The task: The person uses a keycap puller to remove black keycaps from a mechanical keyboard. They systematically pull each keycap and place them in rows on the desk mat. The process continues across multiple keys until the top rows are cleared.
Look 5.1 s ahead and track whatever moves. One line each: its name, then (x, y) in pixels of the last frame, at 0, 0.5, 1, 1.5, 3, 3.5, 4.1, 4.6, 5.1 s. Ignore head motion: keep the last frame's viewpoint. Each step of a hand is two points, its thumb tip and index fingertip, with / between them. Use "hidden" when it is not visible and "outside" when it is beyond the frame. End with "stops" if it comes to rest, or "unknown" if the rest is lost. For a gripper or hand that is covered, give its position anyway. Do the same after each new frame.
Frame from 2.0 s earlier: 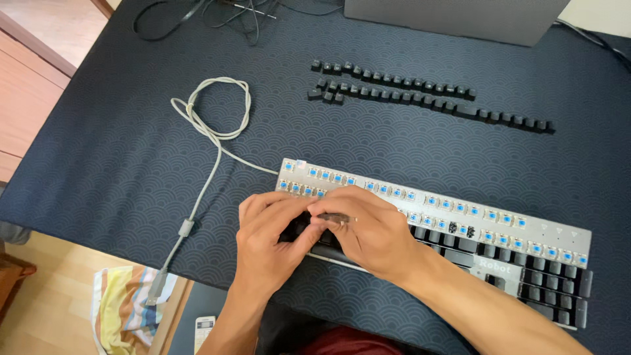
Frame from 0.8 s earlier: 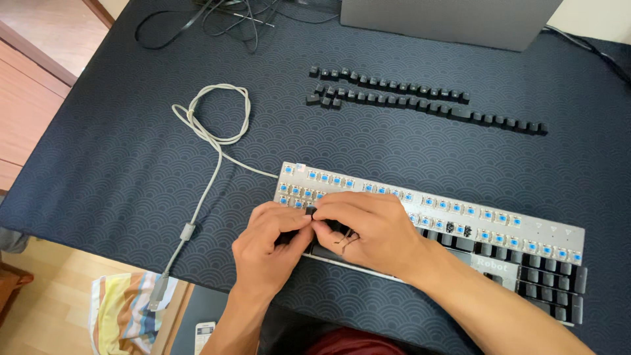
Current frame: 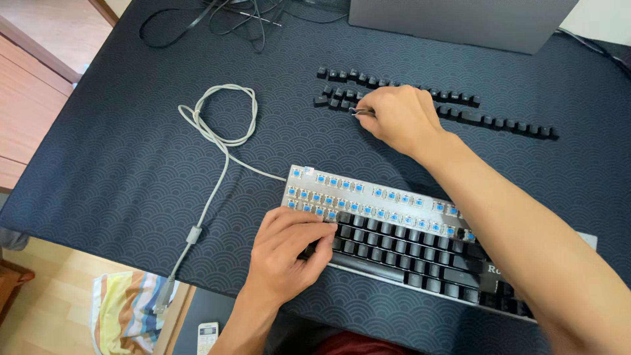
metal keycap puller: (363, 111) (397, 90) (382, 184) (328, 231) (384, 198) (369, 254) (383, 128) (366, 97) (389, 89)
black keycap: (343, 144) (355, 108) stops
black keycap: (344, 217) (344, 217) (344, 217) hidden (346, 215) (345, 215) (380, 142) (365, 109) (367, 110)
left hand: (327, 228)/(333, 231) (331, 228)/(337, 232) (333, 228)/(333, 229) (324, 226)/(326, 225) (349, 220)/(344, 204) (339, 224)/(343, 205) (346, 225)/(347, 226) (342, 225)/(345, 226) (348, 228)/(350, 227)
right hand: (364, 117)/(363, 112) (399, 115)/(393, 88) (367, 204)/(371, 201) (335, 227)/(331, 222) (364, 210)/(361, 197) (349, 230)/(348, 216) (382, 153)/(384, 140) (371, 116)/(374, 112) (395, 104)/(382, 100)

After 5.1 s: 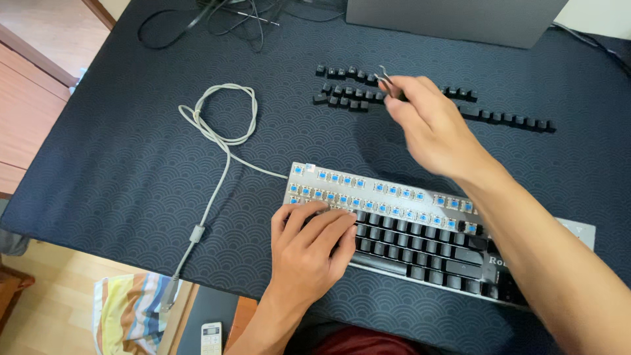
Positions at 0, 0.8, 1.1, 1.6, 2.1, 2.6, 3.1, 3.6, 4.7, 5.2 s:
metal keycap puller: (388, 84) (351, 234) (343, 228) (376, 225) (379, 219) (393, 262) (386, 168) (382, 112) (425, 188) (375, 213)
black keycap: (362, 216) hidden hidden hidden (357, 226) (362, 216) (371, 203) (374, 110) stops
left hand: (351, 222)/(353, 221) (347, 224)/(346, 220) (331, 223)/(345, 215) (361, 224)/(355, 212) (364, 224)/(352, 228) (351, 224)/(354, 216) (362, 229)/(364, 217) (370, 235)/(373, 236) (378, 188)/(388, 166) (365, 194)/(378, 190)
right hand: (395, 99)/(382, 95) (358, 233)/(345, 220) (356, 219)/(350, 217) (372, 231)/(361, 220) (367, 226)/(363, 225) (386, 230)/(368, 226) (377, 207)/(387, 223) (384, 117)/(388, 122) (400, 210)/(401, 193) (364, 218)/(362, 208)

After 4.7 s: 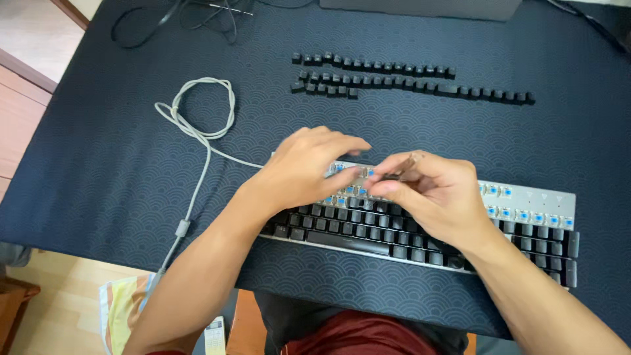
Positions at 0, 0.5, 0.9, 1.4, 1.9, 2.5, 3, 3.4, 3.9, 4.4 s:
metal keycap puller: (399, 168) (353, 196) (358, 208) (409, 176) (425, 191) (400, 165) (367, 95) (369, 93) (430, 166) (401, 171)
black keycap: (355, 202) (358, 193) (360, 185) (363, 176) (366, 167) (372, 156) (363, 95) stops
left hand: (357, 172)/(366, 149) (345, 179)/(357, 173) (352, 213)/(354, 188) (369, 184)/(365, 173) (369, 176)/(372, 156) (360, 169)/(366, 156) (353, 168)/(360, 146) (350, 170)/(355, 154) (363, 215)/(368, 192) (360, 221)/(369, 187)
right hand: (376, 191)/(376, 174) (342, 202)/(340, 192) (356, 200)/(345, 194) (375, 172)/(375, 171) (416, 166)/(402, 187) (378, 160)/(375, 161) (369, 97)/(376, 99) (368, 95)/(370, 92) (403, 180)/(398, 163) (378, 191)/(377, 192)

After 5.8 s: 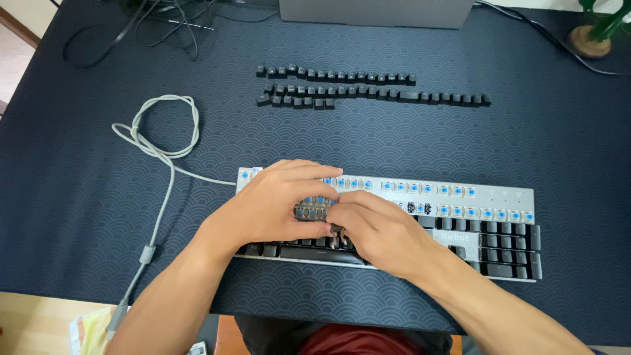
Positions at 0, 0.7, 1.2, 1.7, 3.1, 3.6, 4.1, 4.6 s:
metal keycap puller: (337, 233) (378, 197) (393, 199) hidden hidden (344, 215) (348, 227) (387, 203)
black keycap: hidden (341, 200) (333, 185) (345, 175) (339, 102) stops
black keycap: (351, 216) (351, 216) (351, 216) (351, 216) (351, 216) (351, 211) (350, 205) (349, 199)
left hand: (330, 229)/(337, 201) (349, 210)/(341, 197) (337, 193)/(345, 177) (331, 188)/(345, 157) (340, 211)/(345, 200) (338, 209)/(345, 199) (337, 205)/(346, 197) (359, 210)/(357, 190)
right hand: (338, 215)/(326, 214) (346, 195)/(346, 196) (373, 181)/(367, 190) (349, 183)/(344, 173) (389, 167)/(385, 158) (351, 222)/(347, 219) (356, 212)/(340, 214) (358, 197)/(354, 199)

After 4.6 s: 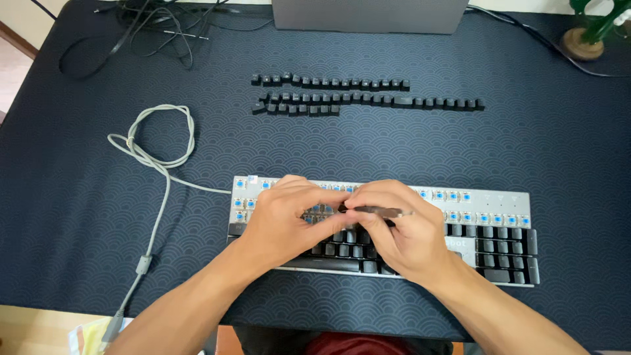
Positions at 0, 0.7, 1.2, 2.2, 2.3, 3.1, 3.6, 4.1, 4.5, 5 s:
metal keycap puller: (381, 211) (369, 209) (383, 230) (350, 102) (350, 101) (421, 171) (390, 200) (363, 225) (395, 215) (402, 216)
black keycap: (343, 207) (336, 206) (343, 200) (346, 112) stops
left hand: (354, 218)/(352, 198) (351, 214)/(344, 202) (344, 210)/(346, 193) (337, 205)/(339, 176) (337, 206)/(339, 176) (359, 257)/(362, 212) (359, 254)/(359, 206) (365, 250)/(355, 212) (367, 232)/(361, 217) (369, 227)/(361, 214)
right hand: (352, 205)/(347, 207) (351, 199)/(342, 201) (381, 208)/(368, 224) (351, 120)/(352, 110) (352, 116)/(350, 108) (390, 201)/(387, 184) (356, 235)/(353, 228) (363, 227)/(359, 224) (380, 217)/(388, 224) (380, 223)/(376, 213)

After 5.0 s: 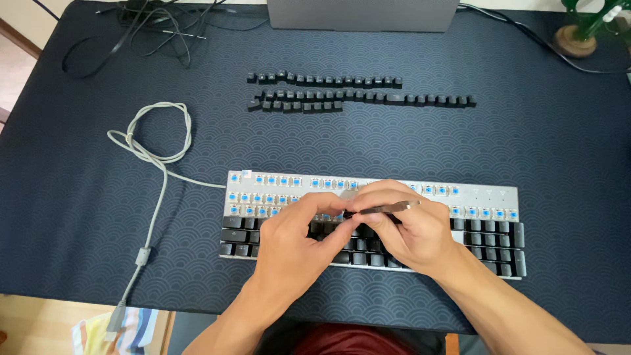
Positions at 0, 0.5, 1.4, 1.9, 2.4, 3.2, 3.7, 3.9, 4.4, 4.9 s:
metal keycap puller: (385, 208) (390, 199) (389, 226) (368, 114) (350, 102) (393, 194) (354, 226) (366, 226) (392, 240) (385, 233)
black keycap: (348, 214) (350, 215) (351, 206) (360, 119) (345, 107) stops
black keycap: (360, 217) (360, 217) (360, 217) (360, 217) (360, 217) (360, 217) (356, 223) (355, 225) (351, 231) (350, 225)
left hand: (355, 220)/(346, 206) (361, 223)/(348, 205) (342, 216)/(351, 201) (352, 240)/(348, 225) (343, 236)/(343, 229) (350, 242)/(352, 229) (354, 243)/(350, 230) (355, 242)/(352, 226) (362, 236)/(351, 219) (357, 233)/(355, 215)
right hand: (363, 214)/(359, 205) (364, 211)/(358, 205) (355, 220)/(352, 199) (364, 126)/(369, 116) (350, 112)/(362, 113) (377, 204)/(373, 202) (360, 222)/(352, 212) (364, 219)/(358, 214) (359, 242)/(358, 224) (360, 232)/(364, 216)

